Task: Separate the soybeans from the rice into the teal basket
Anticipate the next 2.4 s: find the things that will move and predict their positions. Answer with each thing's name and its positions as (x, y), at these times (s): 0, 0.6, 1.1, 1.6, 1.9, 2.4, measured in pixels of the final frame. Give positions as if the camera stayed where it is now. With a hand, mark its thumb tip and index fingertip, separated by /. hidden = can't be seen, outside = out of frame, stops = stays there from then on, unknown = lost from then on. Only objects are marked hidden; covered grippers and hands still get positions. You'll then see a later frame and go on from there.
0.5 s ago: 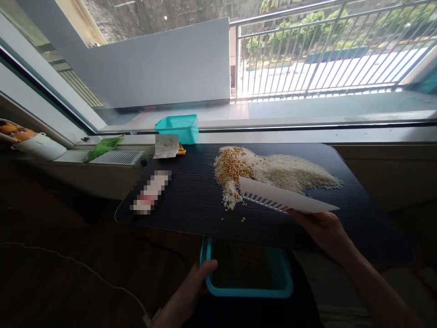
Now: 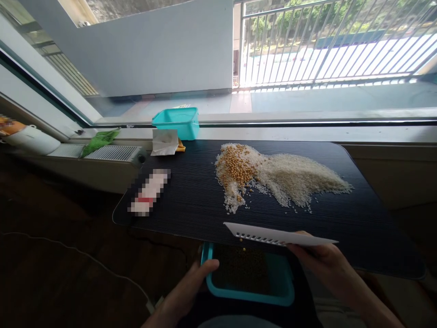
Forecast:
white slotted plastic scraper: (277, 236) (279, 198) (272, 195) (271, 197) (276, 197) (277, 199)
left hand: (214, 258)/(217, 248) (218, 253)/(222, 248) (218, 252)/(222, 246) (217, 252)/(225, 255) (216, 252)/(223, 252) (214, 253)/(222, 252)
right hand: (289, 244)/(283, 243) (285, 212)/(284, 209) (281, 208)/(281, 207) (281, 211)/(280, 210) (285, 214)/(283, 212) (284, 215)/(283, 213)

